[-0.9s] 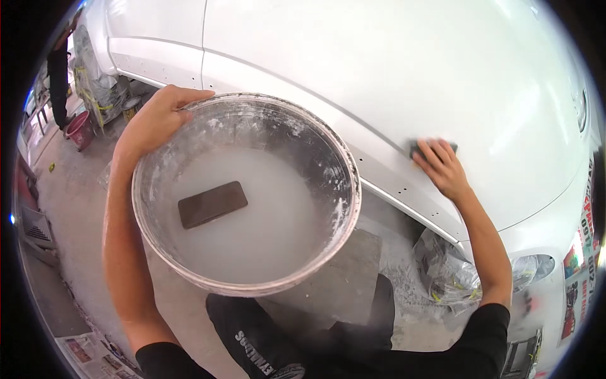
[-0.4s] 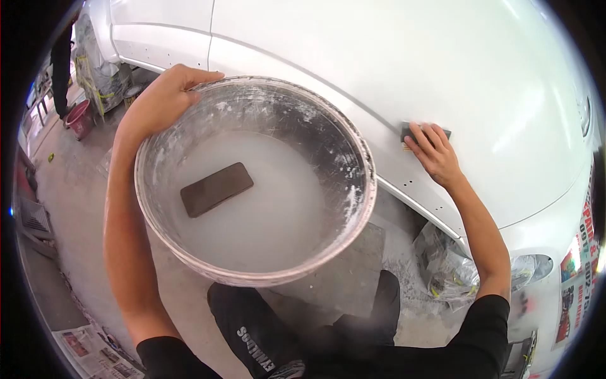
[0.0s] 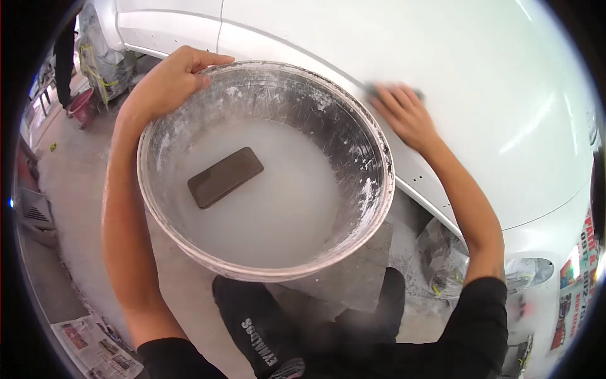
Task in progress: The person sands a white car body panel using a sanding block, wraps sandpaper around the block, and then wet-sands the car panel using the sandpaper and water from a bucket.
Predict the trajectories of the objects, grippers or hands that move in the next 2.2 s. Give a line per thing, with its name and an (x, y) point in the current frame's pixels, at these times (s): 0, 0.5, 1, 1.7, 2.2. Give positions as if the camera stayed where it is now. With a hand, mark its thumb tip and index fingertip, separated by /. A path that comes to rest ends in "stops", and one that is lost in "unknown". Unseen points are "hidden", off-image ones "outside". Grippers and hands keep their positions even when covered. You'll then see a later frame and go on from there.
paint-stained plastic bucket: (265, 169) (265, 169) (261, 169) (254, 165) (251, 165)
dark gray sandpaper-wrapped block: (394, 94) (401, 86) (418, 64) (489, 126) (473, 137)
right hand: (380, 105)/(373, 91) (392, 102)/(385, 90) (409, 81)/(399, 67) (472, 124)/(468, 113) (459, 146)/(455, 137)

